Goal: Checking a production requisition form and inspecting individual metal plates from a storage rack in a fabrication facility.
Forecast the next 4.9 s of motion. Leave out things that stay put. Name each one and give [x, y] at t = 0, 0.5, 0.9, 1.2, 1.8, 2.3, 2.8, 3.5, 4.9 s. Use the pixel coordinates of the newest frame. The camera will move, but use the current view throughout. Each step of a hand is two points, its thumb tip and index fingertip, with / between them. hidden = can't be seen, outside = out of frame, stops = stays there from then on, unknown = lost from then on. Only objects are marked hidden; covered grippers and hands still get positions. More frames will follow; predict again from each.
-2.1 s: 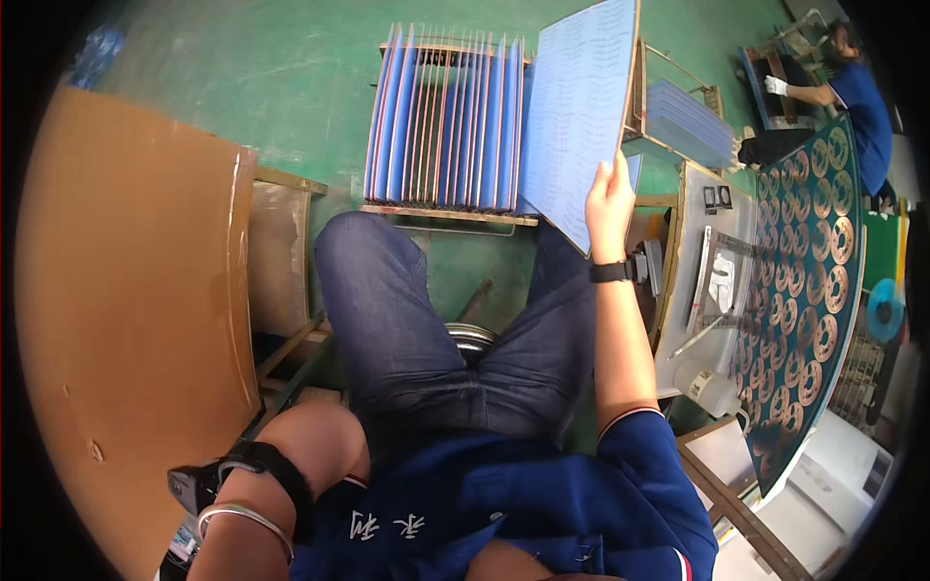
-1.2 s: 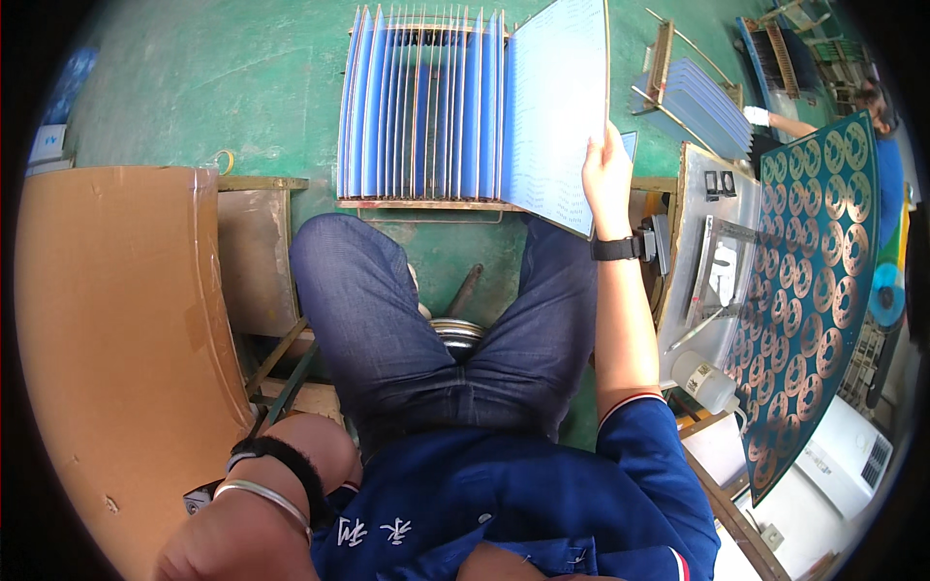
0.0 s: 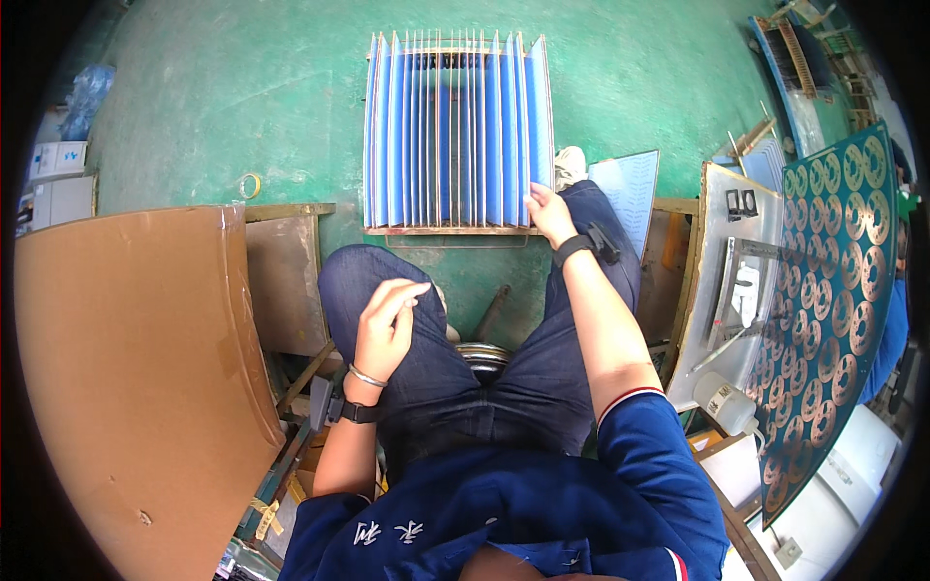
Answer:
light blue coated metal plate: [527, 126] [521, 120] [579, 139] [603, 192] [523, 311] [545, 329] [552, 361] [543, 398] [539, 385]
left hand: [404, 300]/[420, 288] [398, 305]/[412, 294] [396, 299]/[410, 290] [407, 283]/[425, 260] [368, 342]/[372, 292] [365, 370]/[367, 322] [322, 360]/[336, 332] [348, 373]/[339, 358] [324, 368]/[322, 329]
right hand: [520, 198]/[526, 185] [522, 191]/[527, 178] [651, 205]/[648, 191] [745, 311]/[738, 285] [696, 338]/[684, 294] [711, 321]/[686, 309] [704, 332]/[688, 315] [713, 319]/[718, 308] [704, 312]/[686, 276]

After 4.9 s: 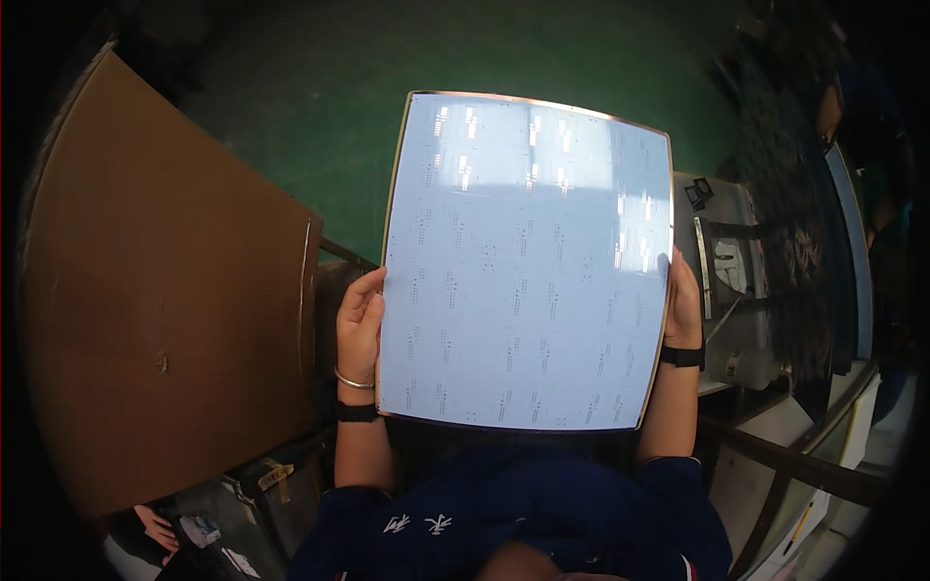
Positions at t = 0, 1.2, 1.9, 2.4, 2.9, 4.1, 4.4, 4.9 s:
light blue coated metal plate: [529, 261] [512, 255] [533, 270] [541, 285] [549, 283] [529, 254] [555, 267] [549, 247]
left hand: [377, 295]/[381, 267] [356, 292]/[372, 274] [377, 295]/[375, 283] [377, 289]/[387, 261] [373, 291]/[381, 262] [396, 292]/[397, 284] [409, 293]/[410, 278] [415, 286]/[426, 272]
right hand: [673, 253]/[650, 233] [680, 266]/[668, 245] [690, 251]/[682, 237] [702, 266]/[692, 238] [702, 258]/[687, 232] [719, 268]/[716, 249] [720, 258]/[699, 232] [676, 292]/[650, 262]

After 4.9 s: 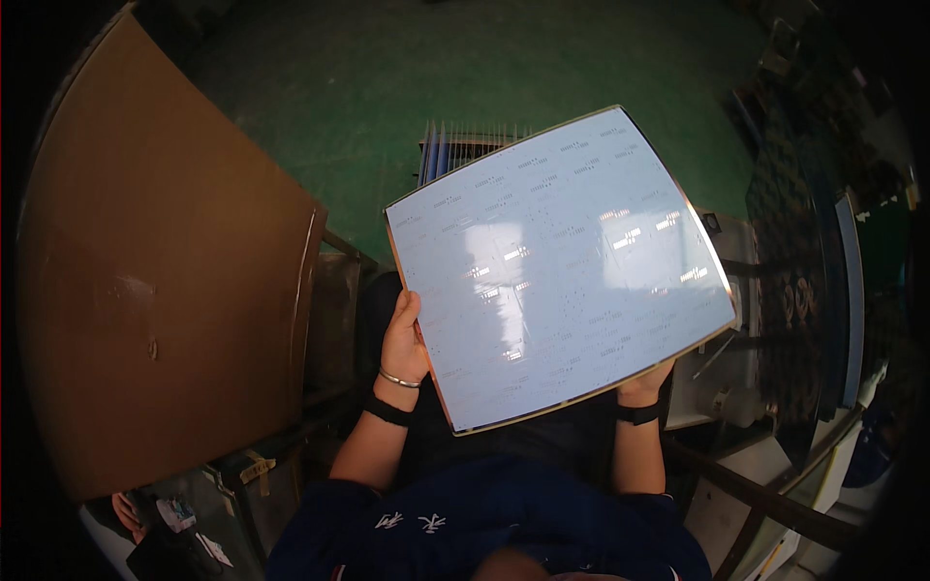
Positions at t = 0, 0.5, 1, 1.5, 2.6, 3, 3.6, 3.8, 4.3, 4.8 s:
light blue coated metal plate: [555, 269] [657, 163] [569, 186] [547, 179] hidden hidden hidden hidden hidden hidden
light blue coated metal plate: hidden hidden hidden hidden [593, 187] [550, 244] [534, 267] [525, 264] [552, 254] [547, 220]
left hand: [415, 293]/[428, 280] [440, 308]/[447, 298] [414, 307]/[421, 301] [413, 310]/[420, 304] [414, 303]/[422, 298] [428, 279]/[438, 254] [399, 287]/[414, 262] [397, 290]/[411, 261] [412, 318]/[425, 282] [386, 294]/[389, 288]
right hand: [675, 326]/[652, 294] [655, 278]/[658, 262] [583, 240]/[590, 222] [553, 229]/[554, 201] [647, 267]/[641, 255] [683, 340]/[668, 319] [699, 337]/[664, 305] [689, 334]/[660, 305] [698, 307]/[674, 296] [704, 309]/[703, 293]

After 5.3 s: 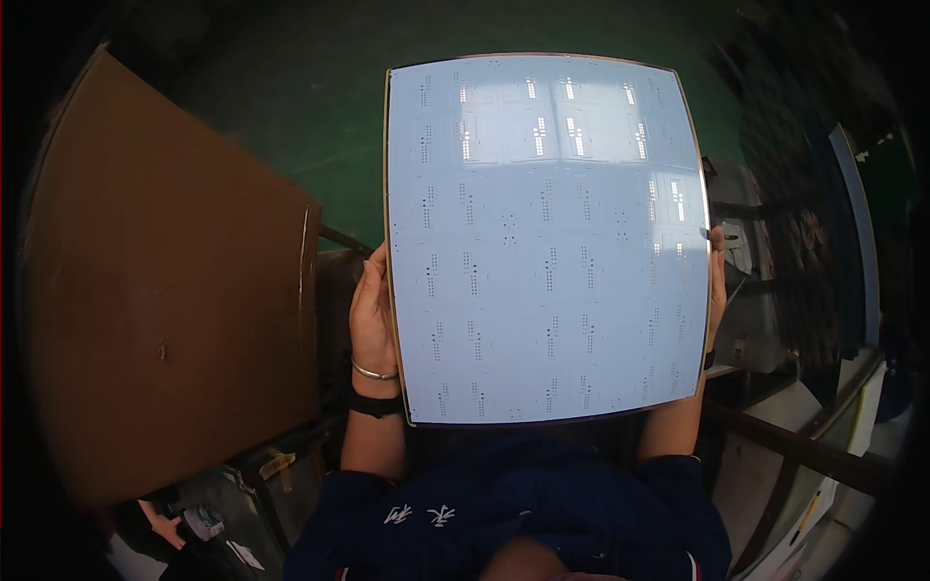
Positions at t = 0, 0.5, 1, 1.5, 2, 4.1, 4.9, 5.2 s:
light blue coated metal plate: [546, 235] [547, 249] [544, 251] [532, 228] [541, 211] [608, 112] [534, 152] [523, 166]
left hand: [384, 261]/[402, 232] [387, 258]/[404, 235] [387, 259]/[400, 235] [380, 265]/[389, 239] [401, 274]/[406, 241] [419, 285]/[429, 275] stops
right hand: [710, 256]/[705, 229] [711, 249]/[697, 218] [709, 247]/[695, 217] [689, 254]/[686, 223] [682, 258]/[687, 226] [645, 211]/[646, 194] [547, 195]/[549, 176] [528, 233]/[530, 217]

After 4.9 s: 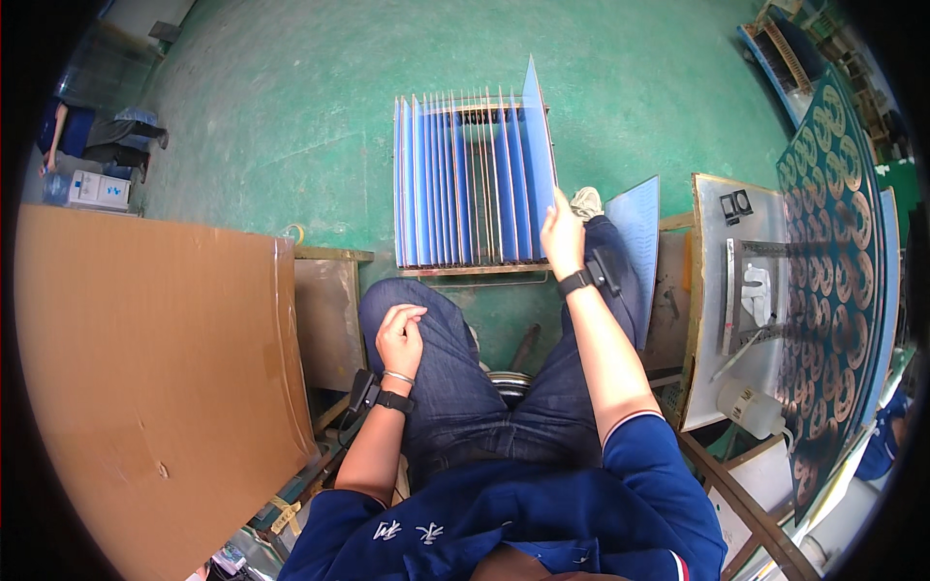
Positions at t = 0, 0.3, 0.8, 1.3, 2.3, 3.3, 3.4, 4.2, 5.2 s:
light blue coated metal plate: [539, 153] [526, 167] stops
light blue coated metal plate: hidden hidden [587, 175] [546, 246] [550, 272] [559, 308] [560, 310] [547, 281] [568, 233]
left hand: [408, 319]/[421, 311] [407, 321]/[420, 314] [409, 315]/[422, 310] [392, 298]/[416, 273] [370, 376]/[392, 343] [356, 363]/[374, 311] [361, 364]/[377, 311] [357, 352]/[361, 302] [383, 358]/[377, 308]
right hand: [553, 211]/[556, 188] [529, 245]/[532, 225] [663, 261]/[656, 243] [709, 356]/[694, 329] [733, 335]/[705, 336] [749, 354]/[753, 312] [751, 355]/[752, 313] [735, 346]/[738, 309] [719, 349]/[738, 316]

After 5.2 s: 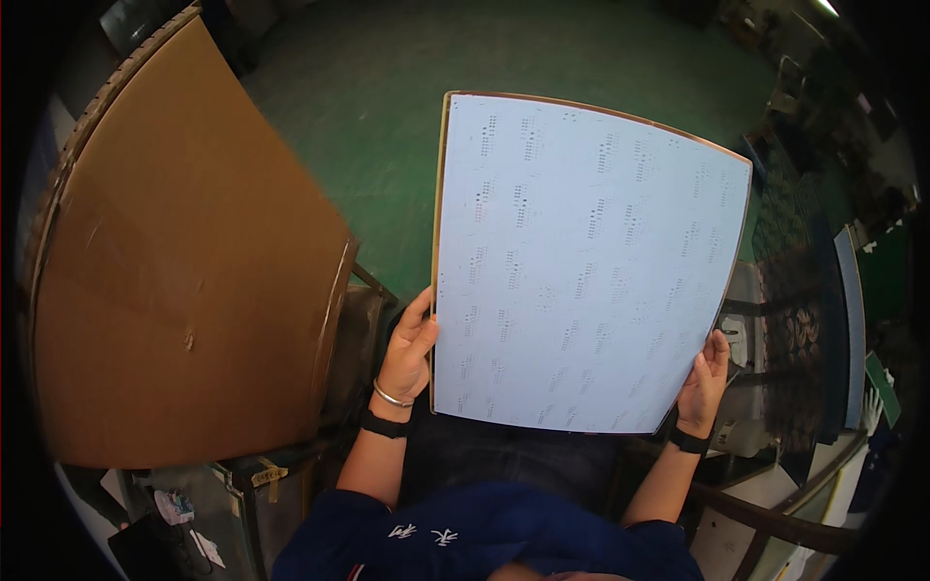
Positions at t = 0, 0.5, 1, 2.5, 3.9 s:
light blue coated metal plate: [581, 261] [560, 272] [610, 213] [541, 242] hidden
light blue coated metal plate: hidden hidden hidden [531, 245] [544, 287]
left hand: [435, 323]/[437, 286] [430, 302]/[431, 274] [432, 326]/[439, 318] [429, 326]/[439, 323] [420, 305]/[437, 285]
right hand: [697, 356]/[711, 328] [676, 360]/[669, 327] [633, 288]/[640, 267] [530, 300]/[535, 300] [707, 364]/[679, 336]

